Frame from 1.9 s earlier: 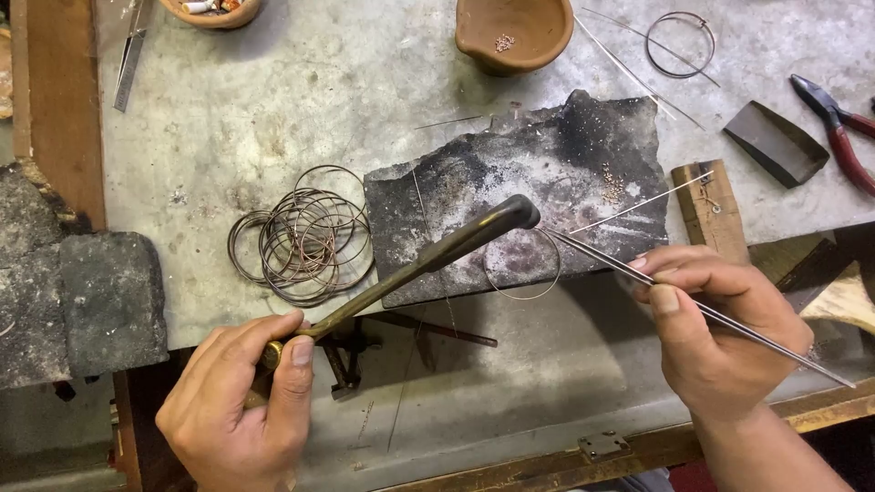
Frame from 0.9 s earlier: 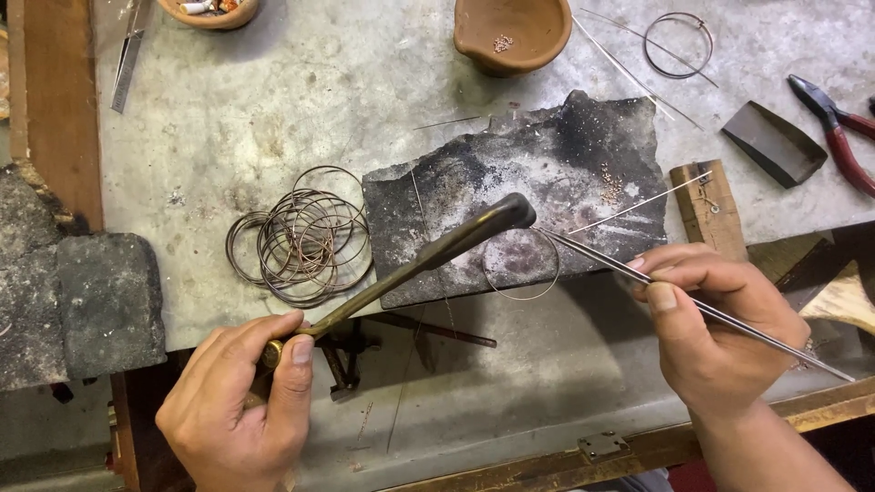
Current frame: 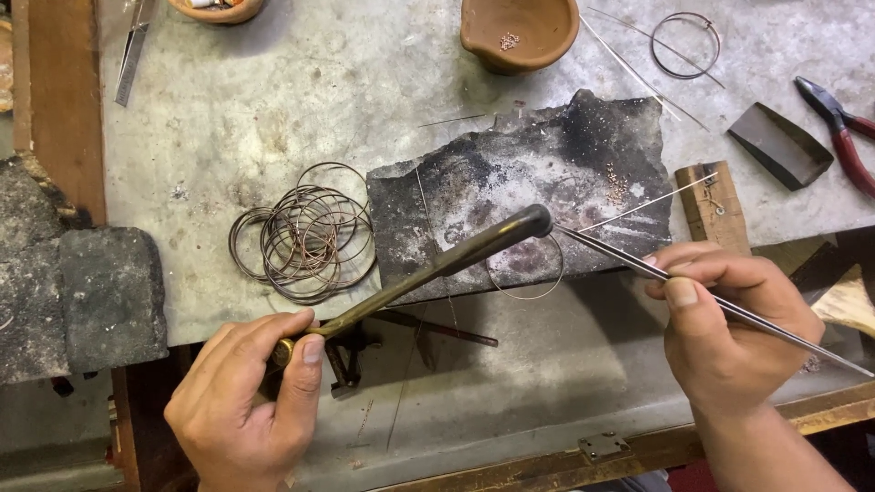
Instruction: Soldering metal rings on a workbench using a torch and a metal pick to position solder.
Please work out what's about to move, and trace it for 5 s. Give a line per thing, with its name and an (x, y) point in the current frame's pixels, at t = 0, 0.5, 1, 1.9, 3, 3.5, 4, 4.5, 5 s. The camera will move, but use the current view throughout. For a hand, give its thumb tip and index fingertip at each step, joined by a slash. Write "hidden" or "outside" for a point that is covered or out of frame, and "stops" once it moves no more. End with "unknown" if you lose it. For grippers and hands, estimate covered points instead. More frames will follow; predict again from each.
left hand: (315, 332)/(307, 318) (309, 328)/(299, 316) (312, 331)/(306, 316) (313, 331)/(303, 316) (301, 330)/(292, 318) (297, 329)/(289, 317) (311, 332)/(304, 318) stops
right hand: (680, 278)/(682, 271) (670, 279)/(680, 272) (659, 277)/(669, 273) stops

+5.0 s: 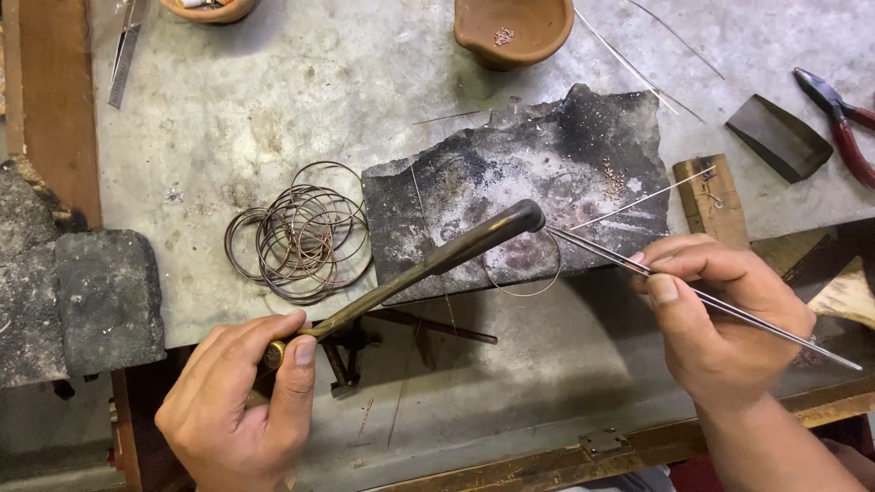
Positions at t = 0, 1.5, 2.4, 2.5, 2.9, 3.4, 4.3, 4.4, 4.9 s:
brass soldering torch: (405, 279) (375, 262) (376, 262) (371, 255) (401, 263) (414, 265) (446, 289) stops
long steel tweezers: (701, 297) (716, 291) (744, 281) (736, 306) (696, 303) (702, 301) (721, 270) stops
thin wire ring: (522, 258) (522, 258) (544, 245) (521, 245) (521, 245) (521, 245) (519, 245) (519, 244) (529, 239)
left hand: (307, 329)/(299, 318) (274, 330)/(270, 318) (274, 330)/(272, 317) (272, 327)/(269, 315) (316, 325)/(308, 311) (331, 319)/(320, 309) (345, 337)/(333, 324) (347, 335)/(338, 322) (352, 333)/(342, 322)
right hand: (656, 275)/(665, 270) (679, 262)/(682, 257) (717, 268)/(711, 254) (689, 284)/(693, 261) (640, 283)/(660, 264) (641, 279)/(659, 265) (652, 255)/(653, 232) (654, 255)/(652, 231) (661, 257)/(658, 233)

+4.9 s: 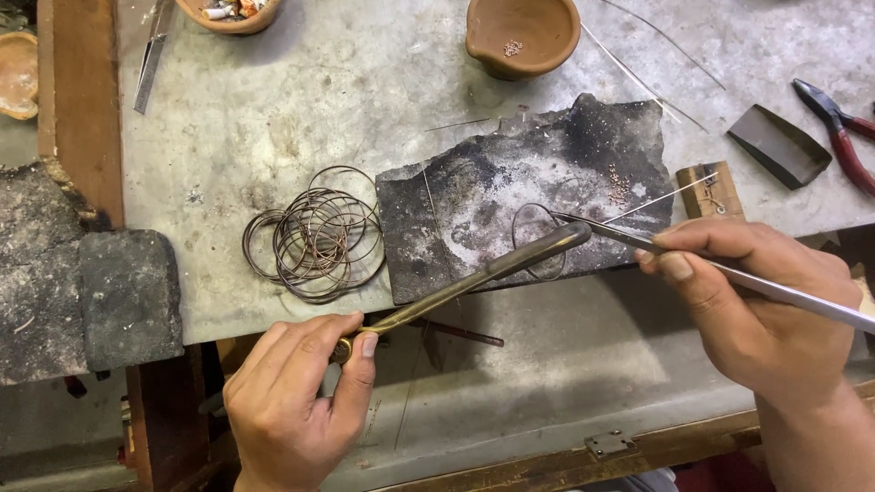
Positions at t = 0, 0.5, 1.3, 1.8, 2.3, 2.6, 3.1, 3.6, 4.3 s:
brass soldering torch: (462, 286) (432, 269) (412, 266) (411, 266) (410, 265) (413, 264) (421, 267) (428, 264) (412, 257)
long steel tweezers: (722, 271) (722, 265) (739, 295) (741, 329) (723, 322) (711, 313) (700, 312) (698, 302) (695, 301)
left hand: (369, 329)/(359, 320) (338, 326)/(330, 314) (317, 328)/(309, 317) (313, 330)/(306, 316) (313, 327)/(305, 316) (315, 329)/(310, 315) (332, 335)/(325, 319) (338, 332)/(331, 316) (324, 332)/(319, 315)
right hand: (667, 259)/(664, 236) (680, 249)/(687, 230) (713, 279)/(730, 266) (724, 300)/(717, 294) (709, 301)/(706, 294) (683, 290)/(694, 283) (672, 285)/(675, 285) (672, 281)/(673, 276) (670, 279)/(670, 274)

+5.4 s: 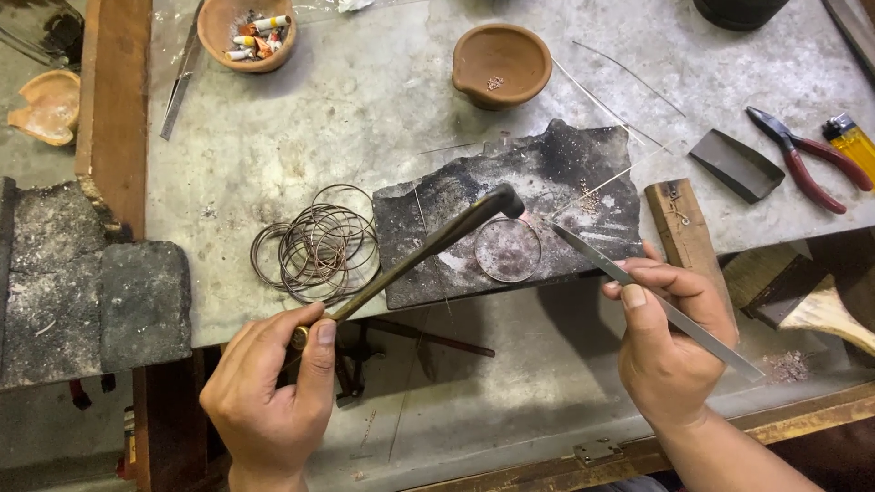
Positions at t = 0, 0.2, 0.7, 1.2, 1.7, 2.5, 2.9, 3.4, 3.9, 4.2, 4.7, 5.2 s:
brass soldering torch: (406, 262) (402, 260) (404, 259) (414, 268) (419, 267) (382, 257) (388, 259) (409, 266) (420, 271) stops
long steel tweezers: (656, 301) (659, 298) (659, 298) (658, 297) (656, 297) (675, 325) (663, 328) (655, 321) (648, 310) stops
left hand: (324, 321)/(319, 310) (318, 322)/(312, 311) (322, 320)/(317, 309) (332, 320)/(327, 312) (337, 320)/(329, 309) (299, 318)/(295, 307) (306, 318)/(300, 307) (325, 321)/(319, 310) (336, 320)/(328, 309) stops
right hand: (634, 285)/(640, 278) (637, 284)/(642, 277) (638, 284)/(645, 278) (636, 283)/(642, 276) (634, 282)/(641, 275) (646, 305)/(664, 298) (635, 309)/(644, 307) (632, 307)/(642, 302) (617, 288)/(627, 289) stops

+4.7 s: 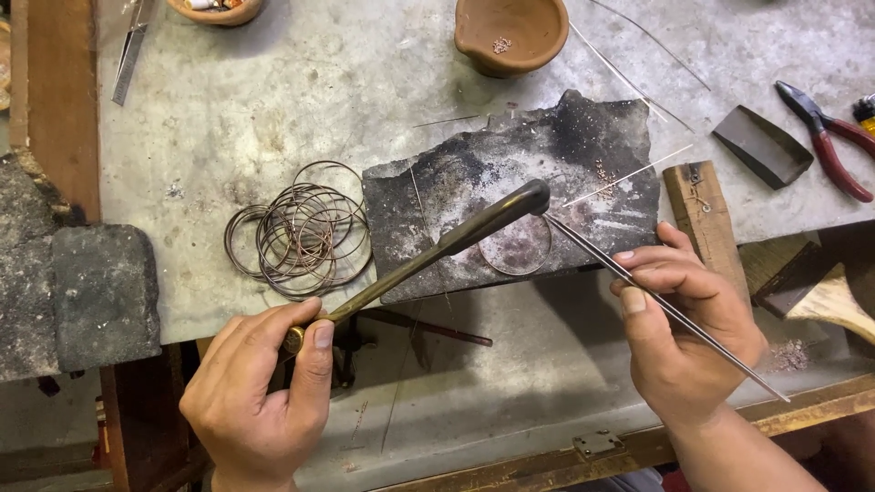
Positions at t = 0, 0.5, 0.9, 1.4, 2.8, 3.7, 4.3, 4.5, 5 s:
long steel tweezers: (667, 307) (667, 307) (668, 308) (667, 308) (714, 259) (711, 262) (713, 262) (713, 262) (713, 281)
right hand: (632, 283)/(643, 284) (633, 283)/(644, 284) (632, 285)/(644, 285) (632, 283)/(644, 284) (662, 241)/(674, 235) (661, 246)/(672, 236) (666, 247)/(674, 236) (664, 248)/(675, 237) (669, 257)/(678, 255)

